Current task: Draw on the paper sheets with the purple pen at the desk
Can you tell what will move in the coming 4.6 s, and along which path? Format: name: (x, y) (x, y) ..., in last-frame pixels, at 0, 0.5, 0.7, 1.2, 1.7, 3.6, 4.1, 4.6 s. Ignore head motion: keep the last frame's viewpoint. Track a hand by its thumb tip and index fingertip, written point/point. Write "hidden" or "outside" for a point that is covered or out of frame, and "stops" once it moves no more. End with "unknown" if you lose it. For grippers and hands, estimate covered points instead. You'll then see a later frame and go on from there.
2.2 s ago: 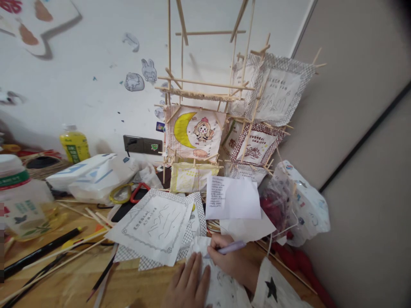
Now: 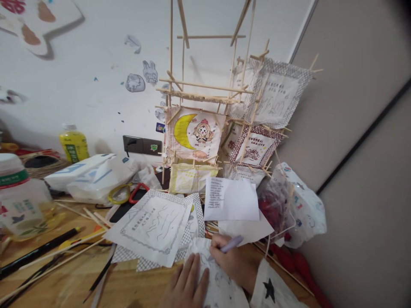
purple pen: (230, 245) (235, 252) (225, 262) (218, 264) (225, 257) (237, 236) (222, 240) (220, 246)
paper sheet with mountain drawing: (151, 225) (151, 225) (151, 225) (155, 221) (153, 224) hidden hidden (191, 271)
crumpled white sheet with sketch: (218, 281) (218, 281) (212, 272) (202, 271) (209, 279) hidden hidden hidden
left hand: (207, 302)/(207, 270) (210, 300)/(206, 270) (189, 268)/(195, 250) (160, 249)/(170, 236) (175, 254)/(184, 239) unknown
right hand: (211, 246)/(214, 255) (211, 242)/(208, 247) (210, 246)/(205, 244) (212, 247)/(203, 242) (213, 242)/(206, 239) (207, 255)/(216, 250) (203, 249)/(213, 254) (202, 252)/(212, 256)

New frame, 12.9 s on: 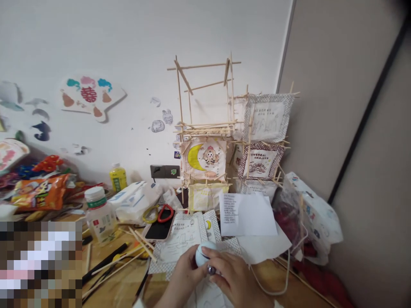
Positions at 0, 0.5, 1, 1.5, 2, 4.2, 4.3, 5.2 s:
purple pen: hidden (245, 304) outside outside (242, 302) hidden hidden outside
light blue earbud case: (205, 254) (217, 268) (210, 265) (210, 275) (211, 259) (207, 256) (207, 256) (211, 263)
small shiny earbud: (211, 270) (225, 256) (217, 263) (212, 260) (208, 257) hidden hidden hidden
left hand: (215, 264)/(209, 260) (219, 289)/(218, 273) (220, 277)/(210, 276) (219, 283)/(218, 276) (215, 270)/(213, 266) (217, 272)/(211, 253) unknown
right hand: (212, 279)/(204, 258) (226, 259)/(219, 249) (216, 268)/(212, 262) (217, 270)/(212, 268) (223, 257)/(216, 239) (218, 266)/(215, 243) (218, 265)/(215, 242) (220, 255)/(217, 247)

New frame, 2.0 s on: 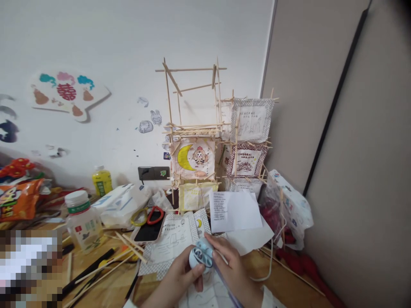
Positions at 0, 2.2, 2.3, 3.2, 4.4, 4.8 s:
purple pen: (230, 291) hidden hidden (236, 304) (229, 288) (229, 286)
small shiny earbud: (198, 254) hidden hidden hidden (218, 243) (211, 253)
left hand: (205, 265)/(203, 262) (207, 266)/(201, 250) unknown
right hand: (213, 252)/(206, 236) (208, 261)/(205, 240) (208, 261)/(205, 239) (210, 250)/(207, 244) (221, 240)/(223, 250) (215, 248)/(219, 258)

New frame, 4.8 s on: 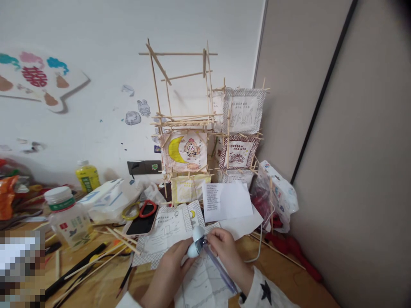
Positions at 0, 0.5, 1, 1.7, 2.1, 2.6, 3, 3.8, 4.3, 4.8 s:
purple pen: (221, 269) (224, 275) (224, 275) hidden hidden hidden (230, 288) (225, 275) (225, 277) (225, 279)
light blue earbud case: (196, 243) (196, 243) (196, 244) (196, 247) (196, 247) (196, 248) (197, 247) (195, 249) (198, 263) (196, 274)
right hand: (207, 236)/(211, 245) (205, 232)/(207, 249) (204, 235)/(206, 245) (204, 239)/(195, 231) (204, 240)/(195, 231) (204, 240)/(195, 231) (204, 237)/(197, 230) (201, 244)/(202, 250) (207, 244)/(205, 249) (204, 259)/(197, 263)

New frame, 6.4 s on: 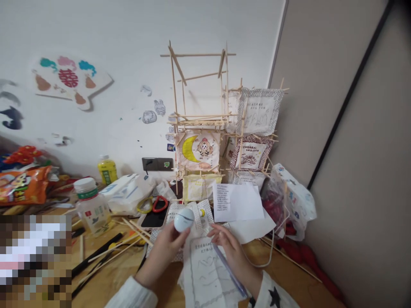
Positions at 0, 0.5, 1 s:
purple pen: (230, 272) (237, 286) (237, 285)
light blue earbud case: (184, 220) (126, 221) (123, 226)
left hand: (189, 227)/(185, 229) (133, 227)/(123, 235) (131, 226)/(121, 235)
right hand: (221, 232)/(211, 227) (213, 238)/(208, 236) (218, 248)/(213, 237)

